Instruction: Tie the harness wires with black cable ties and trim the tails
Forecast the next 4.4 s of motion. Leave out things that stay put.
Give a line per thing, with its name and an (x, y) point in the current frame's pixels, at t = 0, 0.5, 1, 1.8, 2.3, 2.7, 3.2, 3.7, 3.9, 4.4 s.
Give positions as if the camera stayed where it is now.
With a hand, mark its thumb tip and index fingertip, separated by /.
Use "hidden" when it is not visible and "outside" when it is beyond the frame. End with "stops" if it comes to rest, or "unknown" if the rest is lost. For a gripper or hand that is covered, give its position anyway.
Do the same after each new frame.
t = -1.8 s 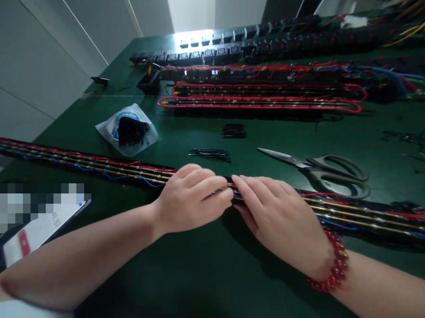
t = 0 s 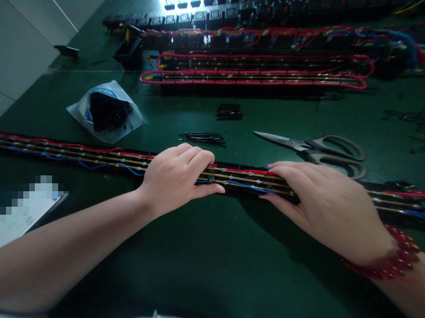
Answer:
long black wiring harness strip: (218, 176) (217, 176) (217, 176) (217, 176) (225, 177) (227, 177) (216, 177) (219, 178) (213, 175) (212, 177)
left hand: (228, 188)/(208, 165) (228, 188)/(208, 165) (228, 187)/(208, 163) (221, 185)/(209, 164) (219, 181)/(217, 163) (224, 182)/(223, 163) (210, 181)/(209, 165) (218, 182)/(214, 164) (211, 180)/(208, 163) (201, 180)/(198, 170)

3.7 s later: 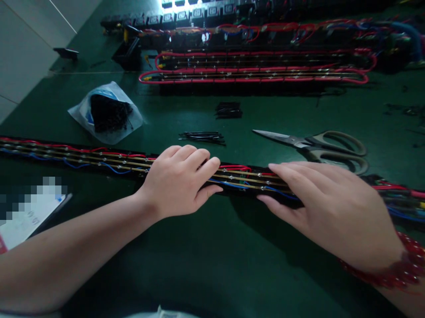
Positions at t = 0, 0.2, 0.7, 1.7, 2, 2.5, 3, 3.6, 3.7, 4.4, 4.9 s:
long black wiring harness strip: (219, 177) (213, 174) (211, 176) (211, 172) (211, 175) (213, 177) (211, 176) (210, 176) stops
left hand: (218, 181)/(213, 163) (211, 178)/(207, 162) (201, 180)/(198, 169) (209, 175)/(198, 164) (207, 177)/(196, 167) (209, 168)/(195, 157) (201, 153)/(193, 143) (202, 154)/(191, 147) (202, 154)/(191, 147) (199, 150)/(191, 152) (185, 144)/(186, 149)

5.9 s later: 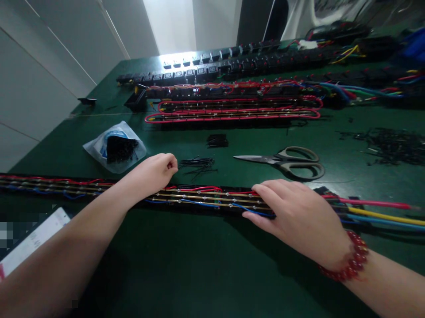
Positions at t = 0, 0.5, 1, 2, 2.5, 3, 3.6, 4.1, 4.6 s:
long black wiring harness strip: (201, 196) (220, 199) (220, 199) (210, 200) (211, 200) (206, 201) stops
black cable tie: (186, 167) (227, 184) (219, 187) (218, 187) (215, 188) (217, 186) (218, 186) stops
left hand: (176, 168)/(175, 172) (211, 186)/(215, 194) (211, 184)/(215, 188) (211, 182)/(217, 188) (211, 183)/(211, 189) (215, 182)/(214, 185) (213, 184)/(216, 188) stops
right hand: (244, 209)/(254, 193) (235, 180)/(238, 178) (242, 184)/(246, 187) (227, 201)/(226, 210) (228, 201)/(225, 210) (227, 198)/(220, 203) (223, 189)/(222, 191) stops

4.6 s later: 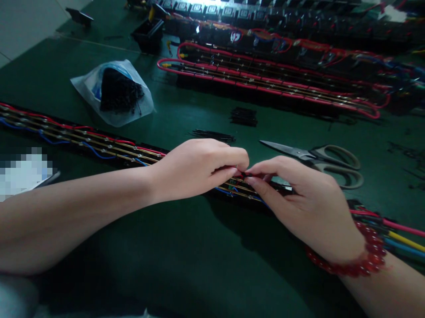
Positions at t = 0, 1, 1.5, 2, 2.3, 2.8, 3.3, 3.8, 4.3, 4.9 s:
left hand: (236, 168)/(240, 173) (234, 167)/(240, 173) (235, 166)/(239, 174) (245, 181)/(241, 177) (242, 175)/(241, 179) (238, 171)/(241, 177) (239, 171)/(242, 175) (239, 173)/(244, 176) (239, 166)/(243, 170) (246, 159)/(242, 162)
right hand: (251, 174)/(245, 176) (249, 175)/(245, 177) (250, 176)/(246, 180) (244, 180)/(243, 183) (248, 180)/(244, 184) (251, 178)/(246, 183) (256, 173)/(248, 177) stops

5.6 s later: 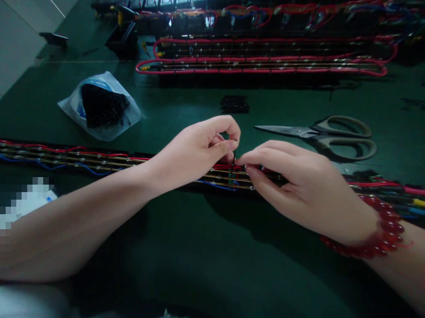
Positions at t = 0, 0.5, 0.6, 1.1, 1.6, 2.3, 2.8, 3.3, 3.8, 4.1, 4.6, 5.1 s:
black cable tie: hidden hidden hidden hidden hidden hidden hidden hidden hidden (221, 144) (218, 142) (220, 128)
left hand: (235, 143)/(237, 148) (231, 156)/(238, 155) (232, 158)/(237, 159) (235, 152)/(235, 155) (234, 148)/(234, 152) (232, 147)/(235, 152) (233, 146)/(235, 151) (235, 147)/(235, 151) (218, 137)/(220, 140) (210, 144)/(207, 143) (207, 144)/(203, 148) (209, 137)/(205, 142)

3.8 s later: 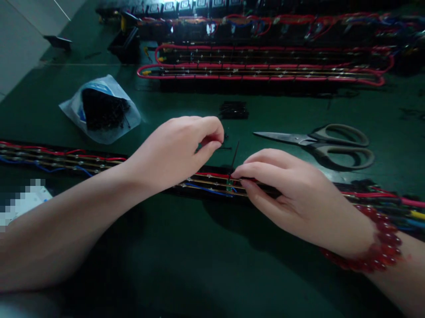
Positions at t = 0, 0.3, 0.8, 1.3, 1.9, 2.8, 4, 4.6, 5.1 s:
black cable tie: hidden (219, 149) (216, 147) (218, 133) (252, 160) (249, 168) (239, 173) (237, 178) (232, 186)
left hand: (216, 143)/(217, 146) (208, 149)/(206, 148) (205, 149)/(201, 153) (207, 142)/(204, 146) (226, 181)/(223, 192) (226, 178)/(224, 185) (221, 192)/(223, 198) (222, 197)/(217, 204) (228, 198)/(220, 203)
right hand: (243, 179)/(232, 181) (244, 177)/(234, 181) (244, 176)/(233, 180) (246, 173)/(236, 177) (253, 162)/(245, 161) (258, 162)/(254, 167) (247, 164)/(244, 173) (245, 165)/(245, 173) (240, 176)/(234, 182)

